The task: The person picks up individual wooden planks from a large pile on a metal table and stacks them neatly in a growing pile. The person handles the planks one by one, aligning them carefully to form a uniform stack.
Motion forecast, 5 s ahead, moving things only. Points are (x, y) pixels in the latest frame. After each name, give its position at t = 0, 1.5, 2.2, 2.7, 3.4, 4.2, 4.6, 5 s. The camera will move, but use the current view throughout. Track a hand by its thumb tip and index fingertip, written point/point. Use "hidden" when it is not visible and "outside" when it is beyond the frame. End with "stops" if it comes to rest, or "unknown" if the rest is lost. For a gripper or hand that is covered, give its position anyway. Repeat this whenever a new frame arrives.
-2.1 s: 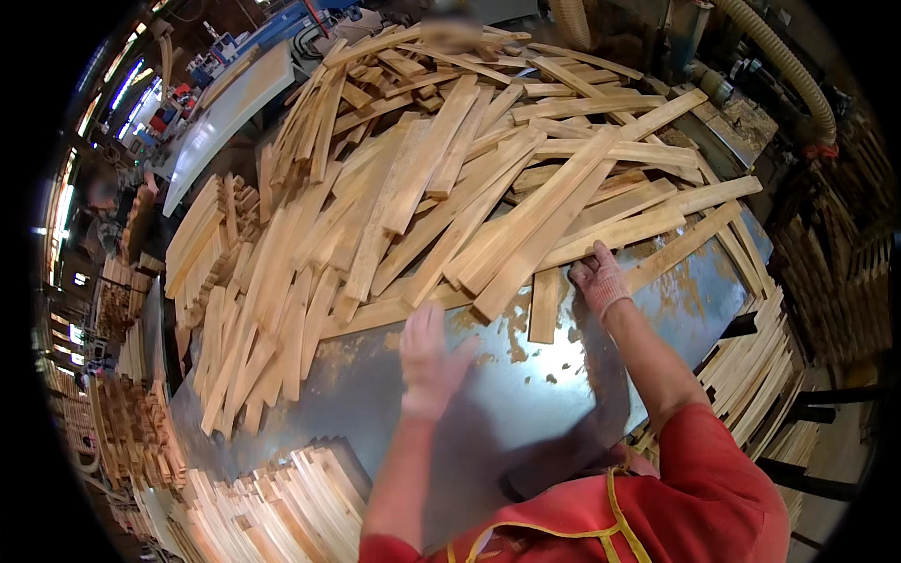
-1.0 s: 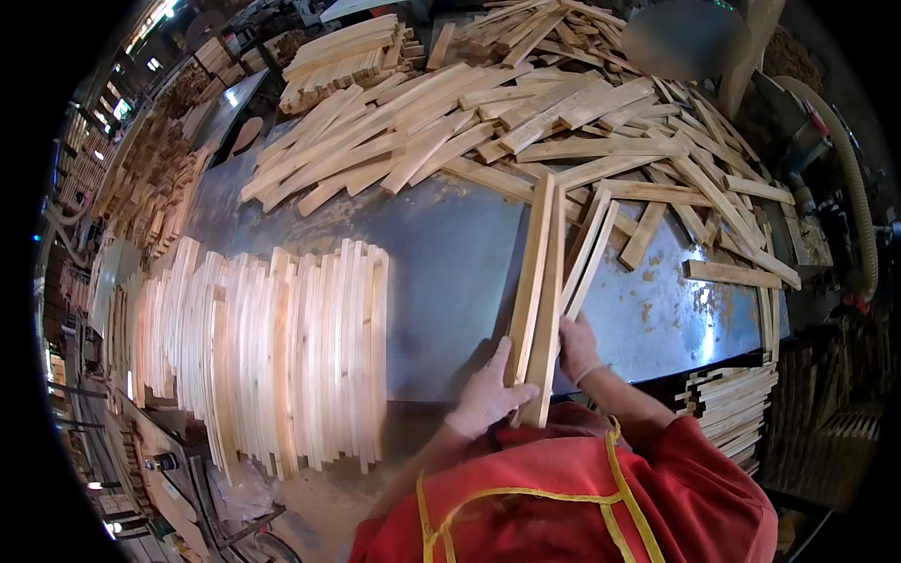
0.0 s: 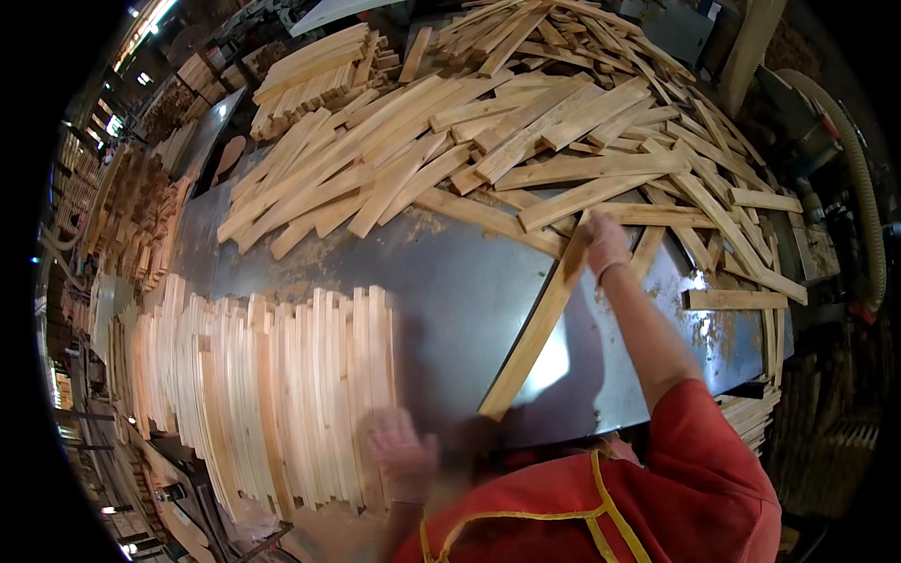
wooden plank: (542, 321) (399, 375) (399, 375) (399, 375) (399, 375) hidden hidden hidden
wooden plank: (493, 222) (493, 222) (482, 326) (504, 347) (469, 371) (478, 379) (482, 388) (484, 394)
wooden plank: hidden hidden (521, 329) (543, 344) (516, 390) (508, 372) (498, 390) (510, 400)
pair of wooden planks: (591, 169) (591, 169) (591, 169) (591, 169) (532, 232) (425, 362) (424, 357) (423, 351)
left hand: (431, 438)/(397, 411) (416, 445)/(394, 420) (418, 443)/(396, 420) (424, 437)/(397, 411) (506, 429)/(485, 397) (458, 431)/(415, 413) (456, 426)/(418, 397) (445, 425)/(404, 405)
right hand: (592, 210)/(589, 211) (553, 216)/(555, 193) (560, 377)/(560, 346) (608, 423)/(602, 384) (502, 259)/(524, 253) (475, 481)/(455, 451) (493, 416)/(482, 379) (478, 417)/(484, 380)

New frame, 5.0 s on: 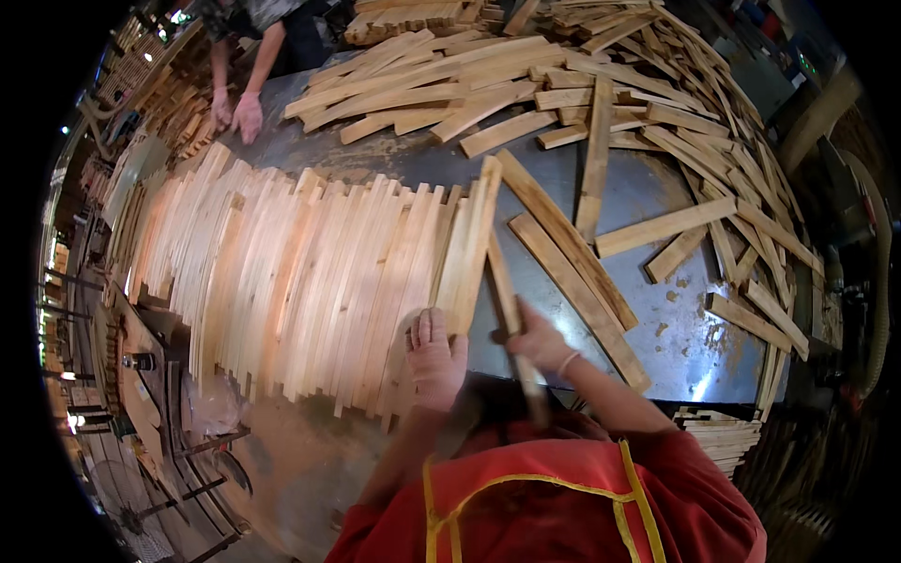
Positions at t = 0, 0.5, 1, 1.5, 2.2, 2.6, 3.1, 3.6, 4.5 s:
wooden plank: (512, 321) (477, 284) hidden hidden hidden hidden hidden hidden hidden
wooden plank: (580, 298) (580, 298) (580, 298) (580, 298) (546, 324) (498, 287) (493, 285) hidden hidden
wooden plank: (567, 236) (553, 234) (672, 58) hidden hidden hidden hidden hidden hidden
wooden plank: (594, 158) (594, 158) (594, 158) (572, 149) (605, 130) (605, 130) (605, 130) (605, 130) hidden
wooden plank: (666, 227) (666, 227) (666, 227) (666, 227) (666, 227) (666, 227) (628, 191) (538, 234) hidden
wooden plank: hidden hidden hidden hidden (702, 273) (702, 273) (702, 273) (702, 273) (608, 289)
left hand: (465, 341)/(431, 309) (469, 354)/(453, 314) (467, 354)/(458, 317) (468, 353)/(462, 321) (486, 358)/(469, 318) (497, 351)/(477, 316) (486, 355)/(476, 319) (499, 360)/(478, 324) (414, 287)/(409, 269)
right hand: (503, 339)/(516, 307) (580, 316)/(586, 303) (690, 112)/(680, 106) (562, 167)/(566, 162) (544, 361)/(565, 322) (500, 348)/(485, 322) (609, 219)/(608, 212) (519, 240)/(518, 228) (524, 324)/(526, 300)

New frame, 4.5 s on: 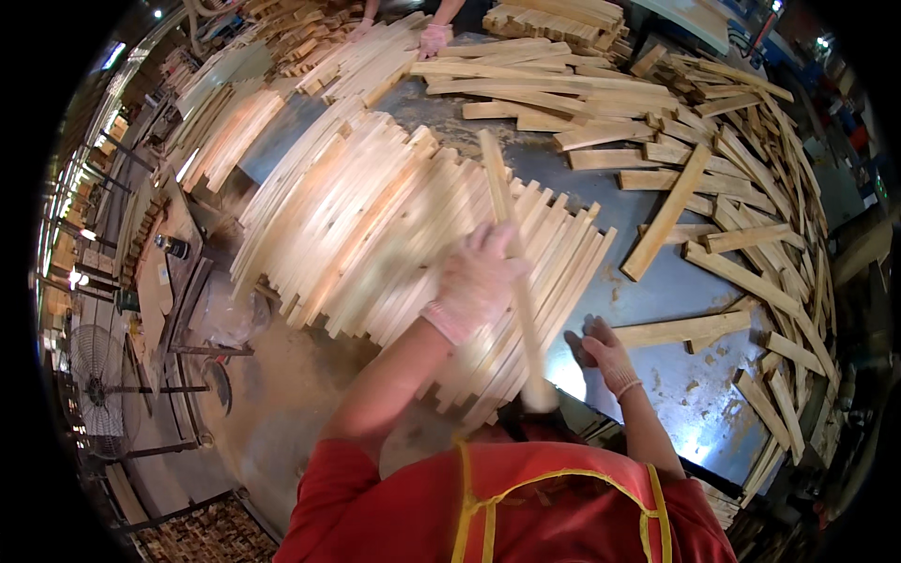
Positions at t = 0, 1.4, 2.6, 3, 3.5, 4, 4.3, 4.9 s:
wooden plank: (676, 331) (565, 311) hidden hidden hidden hidden hidden hidden
wooden plank: (667, 211) (667, 211) (511, 232) (427, 196) (418, 203) hidden hidden hidden
pair of wooden planks: hidden hidden (655, 210) (655, 210) (663, 228) (433, 215) (425, 224) hidden
bundle of aligned planks: hidden hidden hidden hidden hidden hidden (392, 233) (425, 231)
left hand: (519, 267)/(518, 249) (542, 325)/(529, 295) (301, 215)/(289, 189) (395, 258)/(385, 218) (386, 249)/(385, 212) (386, 244)/(376, 210) (303, 266)/(296, 274) (399, 220)/(383, 218)
right hand: (584, 340)/(589, 320) (619, 187)/(605, 186) (472, 274)/(471, 284) (391, 228)/(405, 229) (637, 274)/(672, 265) (408, 267)/(415, 260) (426, 238)/(451, 232) (446, 221)/(464, 214)

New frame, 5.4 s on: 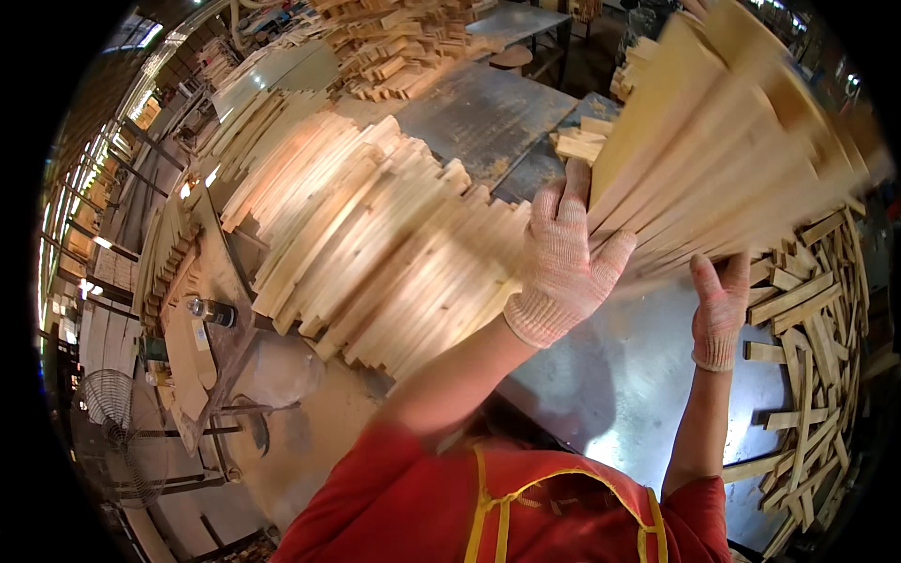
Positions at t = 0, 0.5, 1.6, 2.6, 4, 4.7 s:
bundle of aligned planks: (704, 162) (486, 289) (487, 290) hidden hidden hidden
wooden plank: hidden hidden hidden (766, 419) (766, 419) (762, 386)
pair of wooden planks: hidden hidden hidden (778, 451) (778, 451) (759, 431)
wooden plank: hidden hidden hidden (747, 393) (747, 393) (733, 408)
left hand: (616, 235)/(586, 174) (412, 308)/(433, 281) (406, 269)/(411, 270) (366, 290)/(354, 265) (490, 376)/(488, 340) (628, 410)/(642, 367)
right hand: (697, 258)/(717, 219) (520, 349)/(528, 317) (502, 305)/(529, 306) (537, 339)/(552, 308) (593, 374)/(599, 355) (735, 464)/(747, 464)

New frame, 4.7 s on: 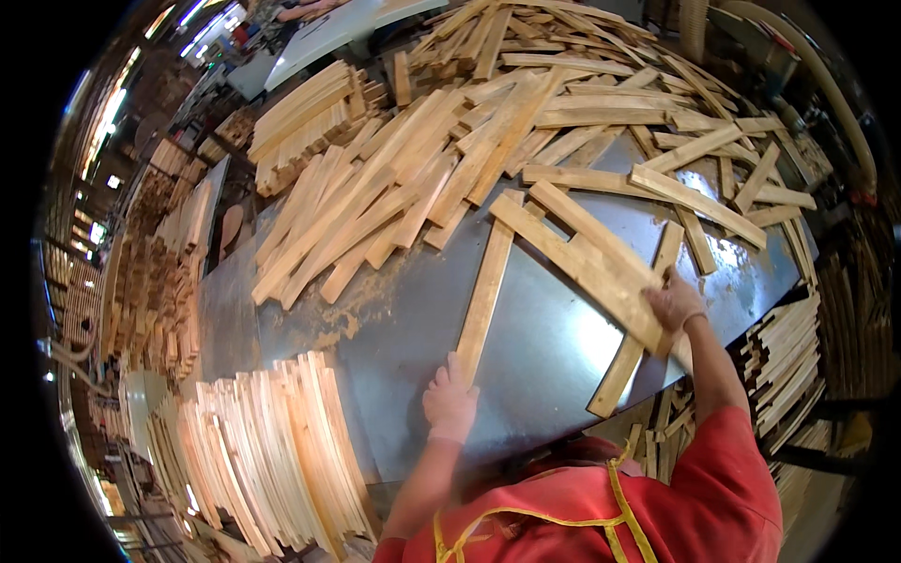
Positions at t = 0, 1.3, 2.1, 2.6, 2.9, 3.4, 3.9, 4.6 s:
wooden plank: (486, 289) (341, 443) (341, 443) hidden hidden hidden hidden hidden
pair of wooden planks: (608, 265) (474, 399) (434, 408) (382, 415) (382, 415) hidden hidden hidden
wooden plank: (574, 270) (431, 358) (389, 391) (361, 417) hidden hidden hidden hidden
wooden plank: (698, 204) (698, 204) (698, 204) (698, 204) (441, 256) (398, 421) hidden hidden
wooden plank: hidden hidden hidden hidden hidden hidden (656, 305) (629, 183)
left hand: (478, 394)/(447, 358) (425, 470)/(396, 453) (426, 462)/(412, 456) (406, 492)/(375, 483) (385, 542)/(390, 538) (362, 540)/(371, 532) (434, 493)/(408, 467) (536, 430)/(514, 399)
right hand: (647, 294)/(666, 271) (425, 413)/(421, 382) (419, 420)/(423, 385) (398, 388)/(387, 363) (450, 271)/(436, 240) (391, 421)/(392, 408) (402, 469)/(405, 449) (658, 244)/(678, 215)

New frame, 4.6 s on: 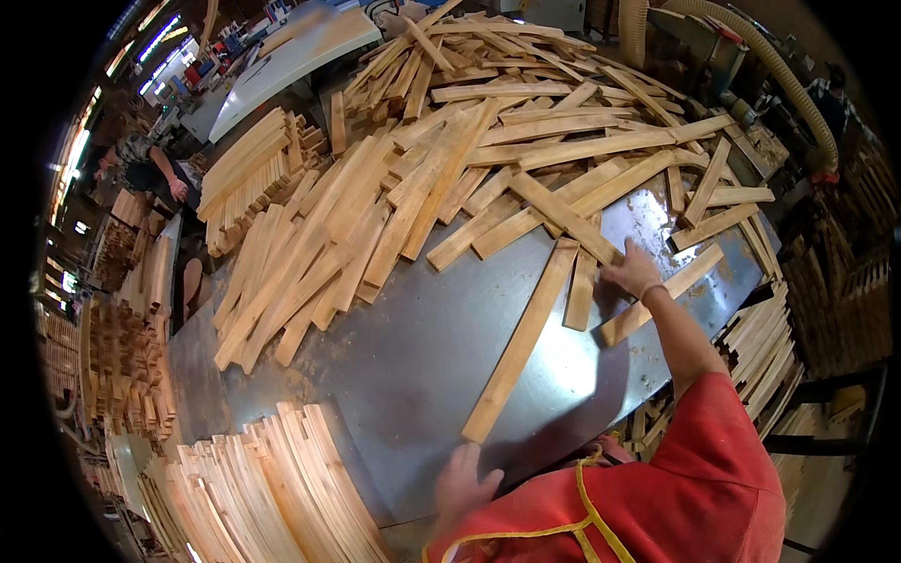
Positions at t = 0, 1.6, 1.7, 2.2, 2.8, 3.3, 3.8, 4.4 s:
wooden plank: (522, 339) (488, 375) (480, 377) (413, 417) (361, 461) hidden hidden hidden
wooden plank: (566, 218) (501, 247) (503, 248) (432, 422) (381, 459) hidden hidden hidden
wooden plank: hidden hidden hidden hidden (516, 238) (515, 289) (516, 396) (443, 427)
pair of wooden planks: hidden hidden hidden hidden hidden (647, 232) (638, 217) (477, 394)
left hand: (496, 474)/(471, 447) (465, 451)/(440, 433) (458, 457)/(433, 439) (456, 461)/(450, 442) (415, 526)/(389, 509) (400, 506)/(365, 495) (501, 450)/(475, 416) (475, 474)/(469, 453)
right hand: (604, 274)/(623, 239) (515, 259)/(512, 224) (521, 263)/(519, 229) (423, 416)/(419, 397) (372, 474)/(385, 452) (483, 305)/(482, 277) (614, 246)/(629, 219) (483, 431)/(474, 416)

